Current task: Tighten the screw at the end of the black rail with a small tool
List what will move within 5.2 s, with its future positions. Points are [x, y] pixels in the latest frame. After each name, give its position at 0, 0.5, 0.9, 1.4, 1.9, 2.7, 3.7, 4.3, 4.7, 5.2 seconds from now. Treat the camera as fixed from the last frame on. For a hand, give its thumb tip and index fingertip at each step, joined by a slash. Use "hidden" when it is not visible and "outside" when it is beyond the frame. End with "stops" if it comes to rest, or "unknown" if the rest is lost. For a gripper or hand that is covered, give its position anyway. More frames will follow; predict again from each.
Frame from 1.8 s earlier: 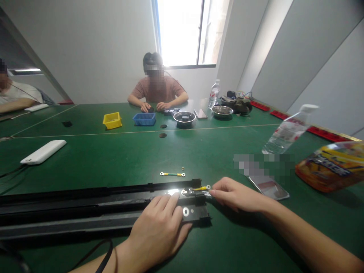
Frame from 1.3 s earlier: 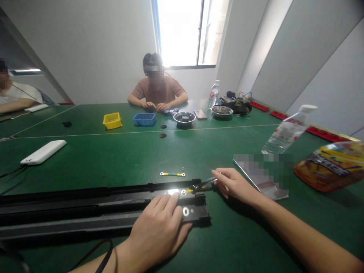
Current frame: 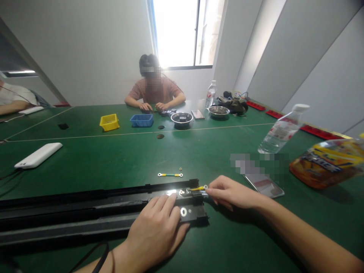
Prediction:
small silver wrench: [197, 193] [202, 186] [197, 184] [197, 186] [198, 194] [199, 183] [197, 194] [200, 182] [196, 187] [197, 193]
right hand: [204, 192]/[218, 206] [207, 179]/[216, 193] [204, 174]/[212, 190] [203, 177]/[212, 192] [205, 193]/[221, 206] [206, 173]/[217, 188] [204, 191]/[222, 204] [207, 172]/[216, 187] [202, 179]/[212, 193] [204, 192]/[221, 204]

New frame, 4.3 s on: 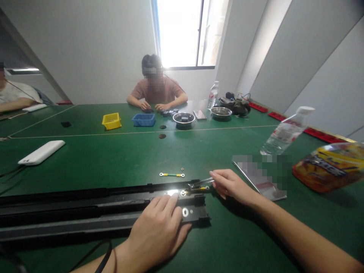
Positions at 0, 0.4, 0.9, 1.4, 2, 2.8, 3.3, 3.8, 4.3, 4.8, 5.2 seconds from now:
small silver wrench: [202, 183] [198, 188] [199, 194] [204, 185] [198, 185] [198, 194] [199, 194] [203, 186] [198, 187] [199, 194] [203, 189]
left hand: [187, 224]/[180, 216] [187, 223]/[180, 216] [187, 223]/[180, 216] [187, 223]/[181, 209] [186, 224]/[182, 201] stops
right hand: [209, 173]/[218, 188] [204, 180]/[214, 194] [206, 193]/[223, 205] [211, 176]/[221, 190] [206, 176]/[214, 192] [206, 194]/[220, 207] [207, 194]/[223, 206] [211, 178]/[218, 192] [206, 179]/[214, 194] [209, 196]/[224, 206] [209, 185]/[222, 198]

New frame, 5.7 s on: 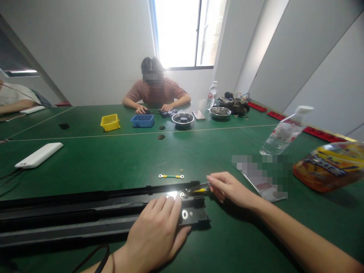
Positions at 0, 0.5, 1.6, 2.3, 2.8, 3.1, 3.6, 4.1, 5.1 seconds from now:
small silver wrench: [198, 187] [198, 195] [198, 186] [197, 187] [198, 190] [198, 196] [199, 196] [203, 185] [197, 196]
right hand: [206, 178]/[213, 193] [207, 196]/[222, 209] [206, 178]/[214, 194] [205, 179]/[213, 194] [204, 183]/[213, 198] [205, 193]/[220, 209] [208, 195]/[225, 210] [211, 173]/[220, 189] [205, 195]/[220, 208]

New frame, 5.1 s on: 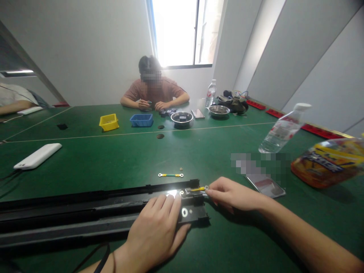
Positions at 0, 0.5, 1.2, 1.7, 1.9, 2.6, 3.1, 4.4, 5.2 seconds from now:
small silver wrench: [197, 194] [198, 193] [200, 182] [197, 184] [197, 185] [197, 185] [196, 193] [197, 184] [197, 192]
right hand: [204, 193]/[219, 205] [207, 194]/[223, 206] [207, 171]/[216, 187] [205, 172]/[212, 188] [204, 173]/[212, 189] [202, 174]/[211, 189] [204, 195]/[221, 203] [204, 173]/[214, 188] [204, 191]/[216, 201]

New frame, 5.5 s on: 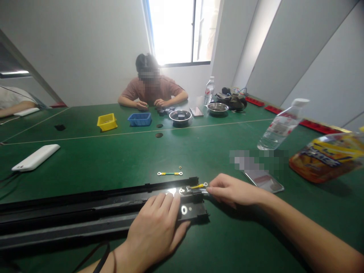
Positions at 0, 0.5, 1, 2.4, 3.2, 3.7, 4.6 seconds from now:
small silver wrench: [197, 191] [201, 182] [196, 182] [202, 186] [196, 181] [196, 181] [197, 191]
right hand: [204, 192]/[220, 202] [207, 177]/[215, 188] [203, 172]/[211, 185] [207, 182]/[218, 196] [202, 171]/[212, 183] [202, 171]/[211, 184] [206, 192]/[222, 201]

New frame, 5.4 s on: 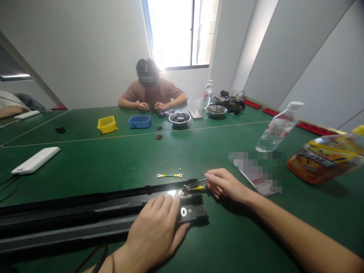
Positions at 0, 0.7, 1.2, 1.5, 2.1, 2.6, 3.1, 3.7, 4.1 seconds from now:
small silver wrench: [196, 184] [196, 185] [196, 184] [196, 184] [196, 194] [197, 193] [197, 183] [196, 193] [196, 193]
right hand: [204, 175]/[213, 189] [203, 175]/[211, 190] [203, 176]/[210, 190] [203, 175]/[211, 189] [203, 193]/[215, 205] [206, 193]/[222, 203] [205, 174]/[214, 188] [204, 195]/[215, 205] [205, 193]/[218, 205]

